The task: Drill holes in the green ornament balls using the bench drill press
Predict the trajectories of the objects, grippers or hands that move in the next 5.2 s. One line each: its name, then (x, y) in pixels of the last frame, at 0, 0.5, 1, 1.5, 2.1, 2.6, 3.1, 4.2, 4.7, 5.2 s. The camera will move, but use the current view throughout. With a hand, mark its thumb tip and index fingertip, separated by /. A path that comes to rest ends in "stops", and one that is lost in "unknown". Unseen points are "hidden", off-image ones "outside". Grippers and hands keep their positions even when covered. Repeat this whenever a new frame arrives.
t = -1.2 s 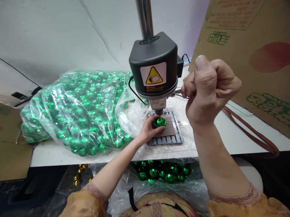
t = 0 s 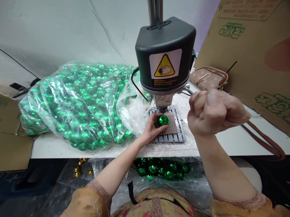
drill press lever with red knob: (194, 98) (194, 99) (196, 86) (195, 86) (192, 98) (193, 99) (198, 71) (195, 76) (197, 69) (196, 68)
left hand: (168, 126)/(162, 116) (168, 125)/(162, 116) (168, 126)/(161, 116) (167, 126)/(161, 116) (167, 125)/(161, 116) (167, 125)/(161, 116) (164, 126)/(156, 119) (162, 190)/(167, 178) (133, 110)/(138, 107) unknown
right hand: (202, 98)/(209, 117) (204, 98)/(211, 118) (213, 55)/(222, 91) (217, 55)/(218, 93) (200, 103)/(208, 120) (196, 108)/(207, 124) (211, 21)/(213, 61) (211, 27)/(207, 66) (211, 28)/(208, 65) (214, 22)/(213, 62)

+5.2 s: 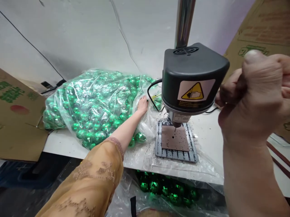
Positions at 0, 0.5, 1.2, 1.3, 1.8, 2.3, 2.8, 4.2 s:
green ornament ball: hidden (146, 104) (163, 130) (165, 130) (170, 132) (175, 134) stops
drill press lever with red knob: (227, 93) (226, 92) (227, 95) (227, 95) (229, 95) (230, 96) (222, 115) (217, 122)
right hand: (252, 56)/(248, 91) (250, 55)/(244, 90) (255, 53)/(250, 91) (255, 53)/(249, 90) (254, 52)/(255, 89) (256, 57)/(252, 94) (247, 103)/(247, 132) (224, 130)/(233, 148)

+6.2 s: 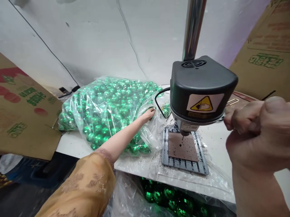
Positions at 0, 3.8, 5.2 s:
left hand: (156, 111)/(157, 112) (89, 107)/(92, 104) (102, 128)/(101, 130)

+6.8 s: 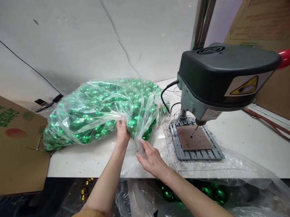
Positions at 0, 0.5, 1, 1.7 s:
left hand: (125, 115)/(124, 114) (119, 136)/(111, 136) (139, 119)/(143, 116) (146, 130)/(151, 127)
right hand: (138, 154)/(138, 139) (146, 149)/(143, 143) (145, 153)/(146, 145) (154, 157)/(150, 150)

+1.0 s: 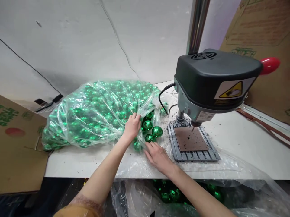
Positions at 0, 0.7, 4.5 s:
clear plastic bag of green balls: (104, 114) (106, 115) (126, 115)
left hand: (137, 119)/(141, 117) (144, 131)/(149, 127) (175, 164)/(177, 158)
right hand: (142, 154)/(144, 146) (152, 157)/(148, 150) (180, 191)/(176, 182)

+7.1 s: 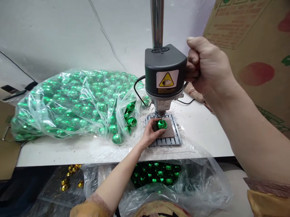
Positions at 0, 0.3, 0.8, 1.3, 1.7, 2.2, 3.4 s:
drill press lever with red knob: (190, 69) (191, 87) (190, 99) (190, 103) (188, 105) (189, 99) (190, 91)
left hand: (166, 129)/(161, 120) (166, 129)/(161, 120) (166, 129)/(160, 120) (166, 129)/(160, 120) (166, 129)/(160, 120) (165, 129)/(160, 120) (137, 123)/(137, 119)
right hand: (187, 37)/(197, 59) (197, 56)/(206, 89) (197, 93)/(204, 115) (189, 107)/(204, 120) (187, 114)/(202, 124) (191, 95)/(202, 113) (194, 72)/(199, 96)

